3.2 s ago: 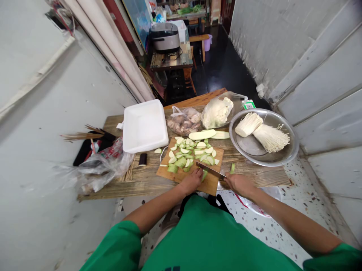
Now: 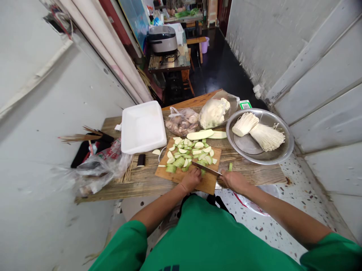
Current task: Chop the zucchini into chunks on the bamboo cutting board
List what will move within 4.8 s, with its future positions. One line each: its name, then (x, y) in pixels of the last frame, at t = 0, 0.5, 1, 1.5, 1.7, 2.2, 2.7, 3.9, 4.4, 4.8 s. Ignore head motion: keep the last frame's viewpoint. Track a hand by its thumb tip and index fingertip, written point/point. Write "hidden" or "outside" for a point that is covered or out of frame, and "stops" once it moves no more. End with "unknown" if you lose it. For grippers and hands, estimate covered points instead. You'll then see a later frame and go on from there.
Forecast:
steel cleaver: (206, 169) (206, 171) (206, 172) (205, 173) (206, 174) (207, 175) (209, 168) (217, 172) (214, 171) (217, 167)
long zucchini half: (200, 135) (200, 135) (200, 135) (200, 135) (200, 135) (200, 135) (200, 135) (202, 134) (205, 131) (196, 165)
left hand: (198, 176)/(200, 175) (199, 177)/(200, 176) (197, 178)/(198, 179) (196, 179)/(199, 179) (196, 179)/(198, 180) (197, 180)/(199, 180) (201, 172)/(201, 174) (201, 139)/(203, 132) (205, 138)/(207, 127) (198, 159)/(203, 163)

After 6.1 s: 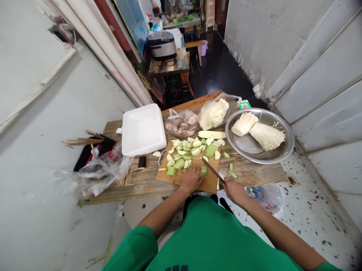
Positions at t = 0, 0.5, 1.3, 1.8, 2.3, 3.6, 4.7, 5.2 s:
steel cleaver: (214, 171) (212, 177) (221, 170) (230, 174) (213, 180) (247, 166) (253, 158) (253, 158)
long zucchini half: (196, 178) (194, 183) (196, 175) (194, 169) (204, 128) (204, 134) stops
left hand: (203, 178)/(200, 169) (199, 177)/(204, 175) (200, 181)/(201, 167) (200, 170)/(206, 161) (211, 127)/(218, 126) (159, 185)/(160, 177) (154, 181)/(154, 187) (152, 181)/(152, 187)
right hand: (224, 184)/(225, 184) (227, 194)/(223, 191) (235, 186)/(233, 184) (243, 193)/(239, 189) (231, 191)/(225, 181) (252, 177)/(253, 172) unknown

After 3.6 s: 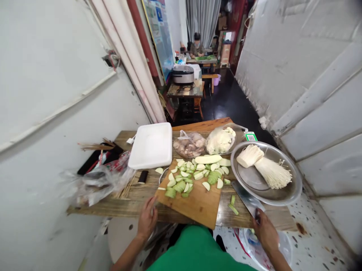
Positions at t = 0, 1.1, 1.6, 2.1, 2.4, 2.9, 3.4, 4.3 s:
steel cleaver: (249, 201) (256, 193) stops
bamboo skewer: hidden hidden hidden hidden (130, 183) (154, 197) (188, 217) (178, 229)
left hand: (154, 207)/(157, 196) (149, 200)/(147, 207) (147, 199)/(145, 207) (131, 193)/(128, 193) (129, 192)/(128, 193) unknown

